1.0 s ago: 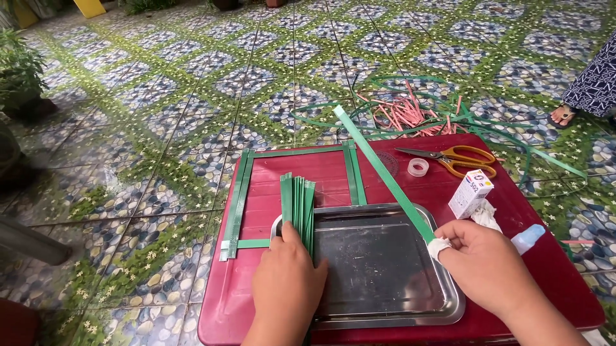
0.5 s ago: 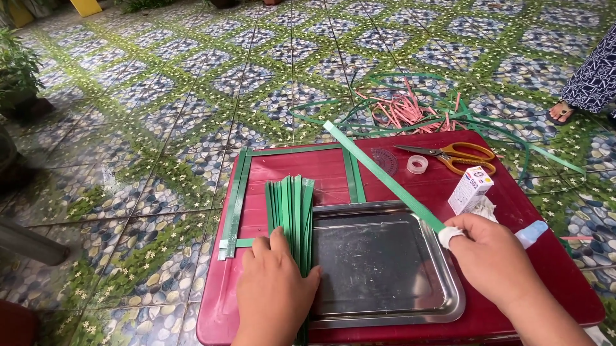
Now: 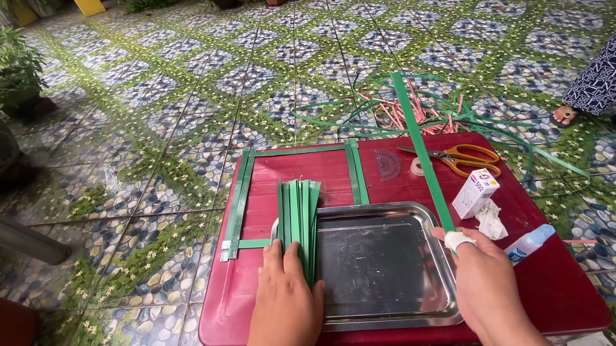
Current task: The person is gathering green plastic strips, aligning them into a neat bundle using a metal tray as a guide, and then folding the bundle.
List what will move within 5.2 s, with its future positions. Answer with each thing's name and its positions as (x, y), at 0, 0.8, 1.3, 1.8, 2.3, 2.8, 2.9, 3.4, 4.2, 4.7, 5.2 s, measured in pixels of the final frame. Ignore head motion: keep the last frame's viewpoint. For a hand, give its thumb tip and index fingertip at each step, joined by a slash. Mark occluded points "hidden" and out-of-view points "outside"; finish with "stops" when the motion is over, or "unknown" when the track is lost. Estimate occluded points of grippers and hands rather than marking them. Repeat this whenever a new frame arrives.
single green plastic strip: (424, 159) (402, 154) (395, 143) (352, 178) (283, 247) (265, 267) (266, 267) (264, 266) (275, 263) (281, 260) (283, 261)
bundle of green plastic strips: (298, 238) (286, 240) (284, 242) (282, 242) (278, 238) stops
metal tray: (364, 264) (333, 263) stops
left hand: (321, 284)/(293, 246) (301, 284)/(278, 245) (297, 267)/(272, 235) (290, 256)/(268, 230) (330, 258)/(329, 235) (316, 251)/(324, 246) stops
right hand: (459, 246)/(440, 230) (451, 238)/(435, 225) (451, 227)/(439, 215) (440, 238)/(428, 223) (394, 263)/(386, 255) (390, 270)/(379, 252) (392, 267)/(382, 251) (389, 267)/(384, 252) (402, 259)/(389, 253) (398, 268)/(387, 260) (398, 271)/(386, 265)

